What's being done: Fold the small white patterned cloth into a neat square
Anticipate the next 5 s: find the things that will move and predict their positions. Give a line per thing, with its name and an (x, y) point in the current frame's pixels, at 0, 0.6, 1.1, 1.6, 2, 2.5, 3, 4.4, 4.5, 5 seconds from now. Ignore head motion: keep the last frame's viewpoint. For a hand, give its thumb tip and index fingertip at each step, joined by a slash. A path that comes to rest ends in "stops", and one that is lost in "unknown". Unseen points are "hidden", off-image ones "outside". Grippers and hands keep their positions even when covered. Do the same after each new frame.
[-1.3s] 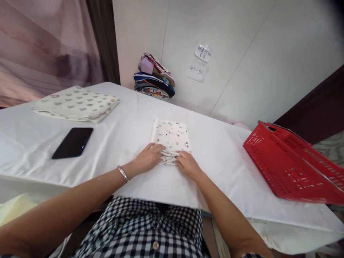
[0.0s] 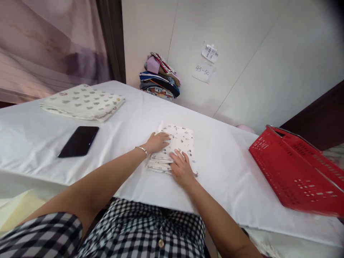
left hand: (168, 143)/(171, 140) (170, 148)/(173, 141) (171, 147)/(172, 148) (166, 163)/(170, 158) (169, 166)/(175, 163) (170, 165)/(175, 162) (161, 166)/(170, 165) (151, 154)/(152, 149) (153, 151)/(152, 145) (160, 149)/(154, 145)
right hand: (173, 166)/(171, 168) (166, 166)/(165, 169) (166, 167)/(164, 168) (184, 170)/(183, 170) (186, 175)/(184, 174) (185, 174)/(182, 172) (186, 180)/(179, 172) (192, 169)/(192, 162) (192, 165)/(195, 157) (188, 158)/(193, 151)

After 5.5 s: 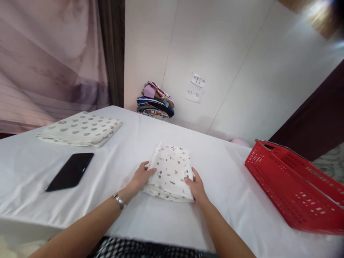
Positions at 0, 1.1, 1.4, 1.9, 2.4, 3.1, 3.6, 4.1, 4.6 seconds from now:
small white patterned cloth: (171, 172) (171, 161) (170, 160) (171, 161) stops
left hand: (155, 166)/(149, 162) (152, 161)/(151, 155) (153, 161)/(151, 155) (153, 160)/(152, 154) (156, 160)/(154, 158) (150, 164)/(149, 160) (152, 168)/(146, 172) (148, 167)/(147, 171) (148, 166)/(146, 172)
right hand: (185, 177)/(192, 168) (152, 160)/(153, 152) (167, 181)/(166, 170) (179, 187)/(176, 174) (179, 186)/(177, 174) (179, 185)/(177, 174) (188, 177)/(191, 169) stops

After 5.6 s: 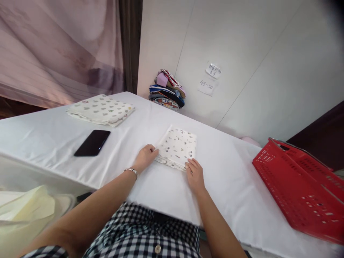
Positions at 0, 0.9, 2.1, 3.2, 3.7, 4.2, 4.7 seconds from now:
left hand: (156, 151)/(154, 154) (155, 148)/(157, 144) (165, 149)/(166, 143) (159, 145)/(160, 139) (158, 146)/(159, 143) (161, 148)/(160, 143) (165, 154)/(163, 146)
right hand: (188, 166)/(184, 163) (190, 165)/(191, 159) (166, 131)/(168, 128) (188, 163)/(190, 157) (191, 160)/(196, 158) (193, 160)/(198, 155) (197, 161)/(200, 156)

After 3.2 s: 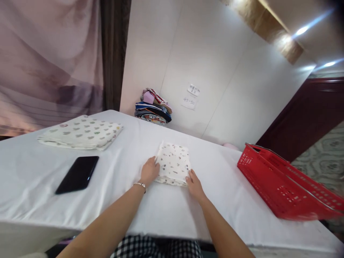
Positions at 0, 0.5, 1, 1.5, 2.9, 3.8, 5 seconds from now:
small white patterned cloth: (173, 163) (174, 163) (174, 163) (178, 165) (177, 169) (177, 168) (177, 176)
left hand: (156, 163)/(156, 157) (155, 164)/(155, 161) (158, 166)/(156, 161) (163, 172)/(160, 164) (158, 177)/(160, 170) (162, 175)/(160, 168) (157, 164)/(153, 154)
right hand: (186, 177)/(187, 171) (188, 174)/(192, 170) (190, 173)/(193, 168) (194, 174)/(195, 168) unknown

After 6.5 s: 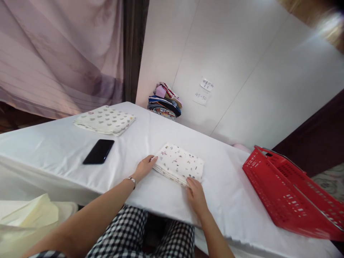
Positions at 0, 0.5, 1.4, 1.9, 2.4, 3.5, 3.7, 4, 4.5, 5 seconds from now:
left hand: (157, 158)/(156, 158) (154, 166)/(159, 159) (160, 169)/(164, 164) (161, 168)/(165, 165) (158, 170)/(163, 166) (165, 169)/(166, 164) (164, 169)/(165, 163) (170, 165)/(169, 159) (172, 167)/(171, 160) (175, 161)/(171, 153)
right hand: (188, 187)/(185, 179) (192, 187)/(189, 182) (190, 184)/(188, 183) (189, 183)/(187, 182) (190, 189)/(186, 182) (201, 168)/(202, 171) (202, 168)/(202, 171) (203, 168)/(202, 171) (185, 163)/(188, 156) (189, 161)/(193, 156)

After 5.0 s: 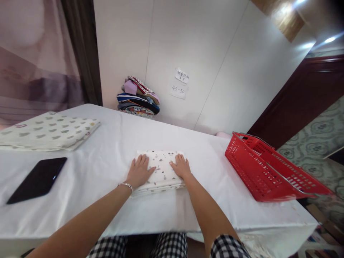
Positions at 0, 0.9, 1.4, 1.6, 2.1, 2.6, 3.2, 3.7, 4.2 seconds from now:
left hand: (154, 166)/(150, 157) (154, 167)/(149, 158) (154, 166)/(149, 157) (154, 165)/(149, 157) (141, 170)/(135, 162) (139, 178)/(135, 170) (139, 177)/(135, 169) (136, 185)/(134, 177) (136, 189)/(135, 178)
right hand: (171, 162)/(176, 155) (173, 166)/(178, 158) (175, 170)/(178, 162) (176, 170)/(178, 162) (178, 170)/(177, 165) (180, 174)/(176, 167) (188, 173)/(189, 169) (187, 179)/(184, 173) (183, 183)/(180, 178)

